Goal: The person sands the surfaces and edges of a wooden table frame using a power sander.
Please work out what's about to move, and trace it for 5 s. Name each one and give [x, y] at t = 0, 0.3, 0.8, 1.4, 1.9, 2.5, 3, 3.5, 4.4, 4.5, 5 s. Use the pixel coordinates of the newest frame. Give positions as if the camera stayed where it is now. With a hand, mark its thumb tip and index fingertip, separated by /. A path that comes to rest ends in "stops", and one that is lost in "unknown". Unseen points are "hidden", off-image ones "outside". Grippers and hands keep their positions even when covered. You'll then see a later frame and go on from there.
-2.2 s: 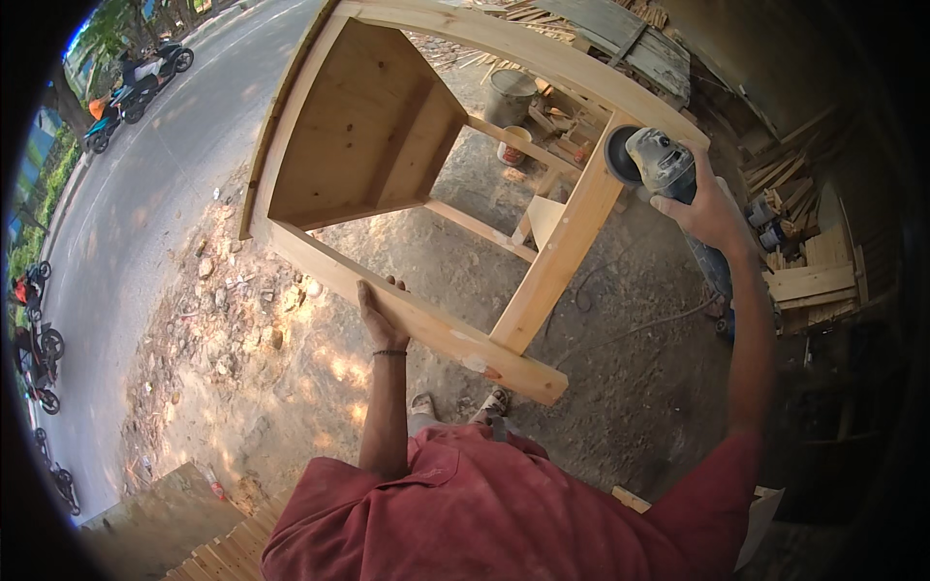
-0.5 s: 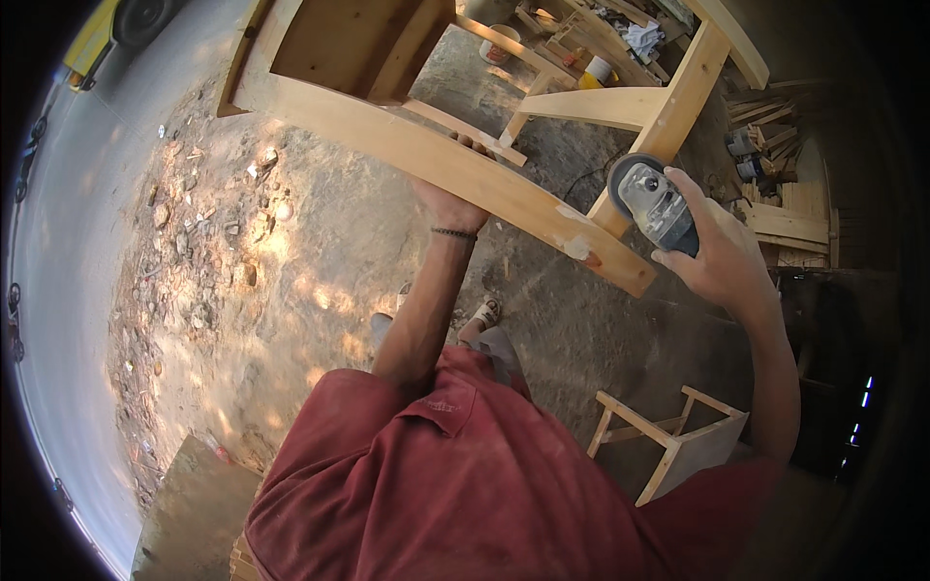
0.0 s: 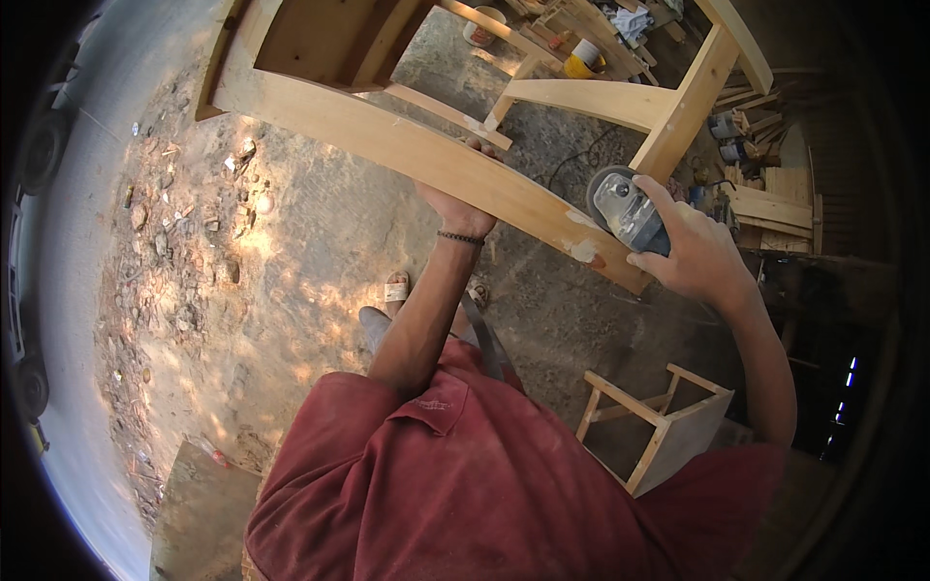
grey and blue power sander: [642, 222] [650, 216] [738, 103] [752, 234] [605, 386] [558, 354] [352, 190] [541, 271] [617, 269] [603, 256] [408, 163]
left hand: [420, 158]/[462, 143] [417, 166]/[460, 155] [399, 205]/[431, 194] [415, 195]/[455, 183] [486, 221]/[496, 233] outside outside outside outside outside outside
right hand: [645, 258]/[643, 179] [656, 253]/[654, 174] [733, 128]/[734, 60] [744, 247]/[788, 200] [624, 376]/[618, 358] [549, 356]/[602, 341] [323, 197]/[405, 143] [518, 254]/[595, 259] [610, 252]/[656, 262] [585, 241]/[642, 248] [370, 172]/[467, 128]

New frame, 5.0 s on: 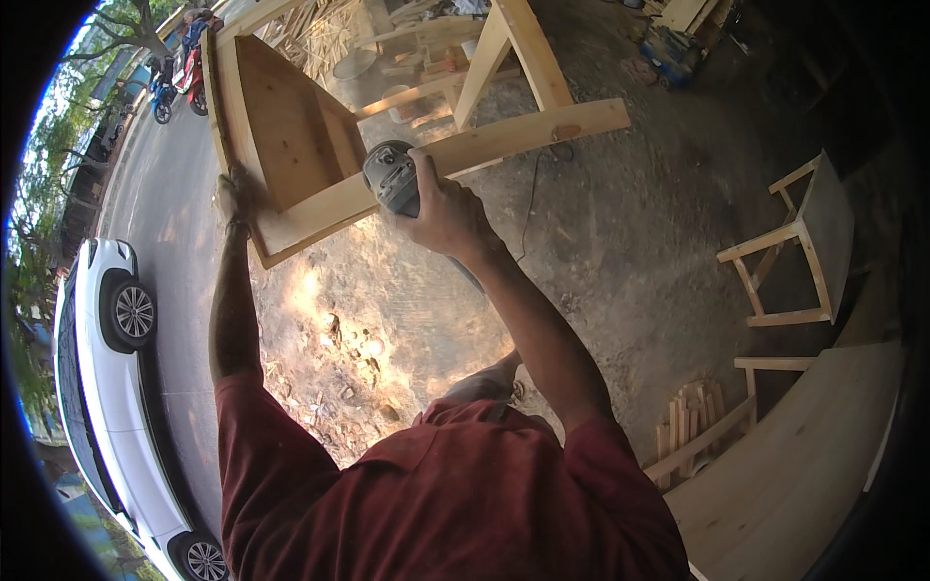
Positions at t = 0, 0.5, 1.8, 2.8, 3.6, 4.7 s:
grey and blue power sander: [410, 196] [602, 150] [457, 184] [316, 239] [307, 244] [298, 233]
left hand: [235, 163]/[236, 182] [233, 163]/[233, 181] [237, 164]/[239, 173] [237, 138]/[241, 136] [242, 134]/[244, 128] [250, 131]/[256, 125]
right hand: [395, 220]/[420, 151] [581, 150]/[617, 118] [432, 197]/[465, 138] [306, 260]/[316, 197] [300, 265]/[309, 204] [283, 255]/[306, 197]

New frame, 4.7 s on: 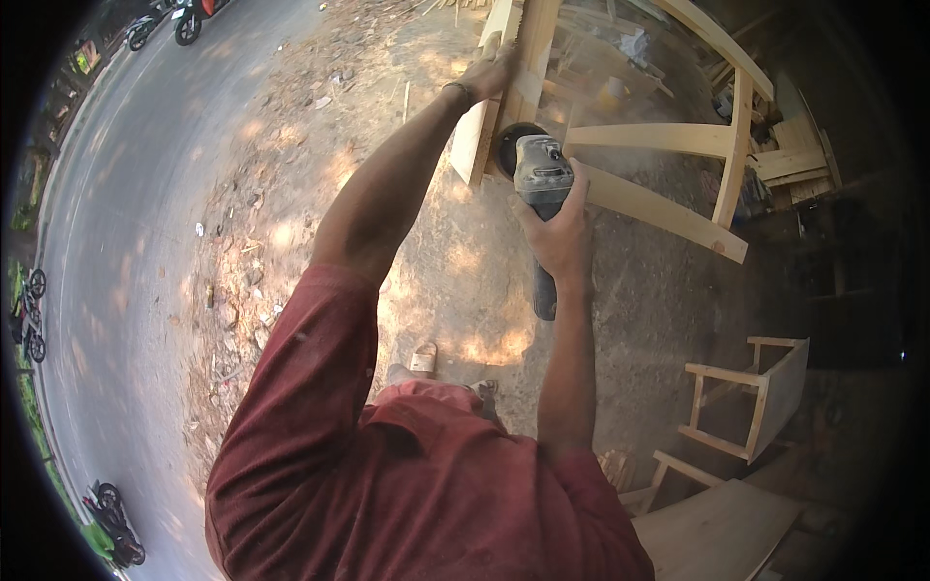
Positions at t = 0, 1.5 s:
grey and blue power sander: [543, 193] [528, 211]
right hand: [516, 201]/[568, 167] [502, 219]/[561, 181]

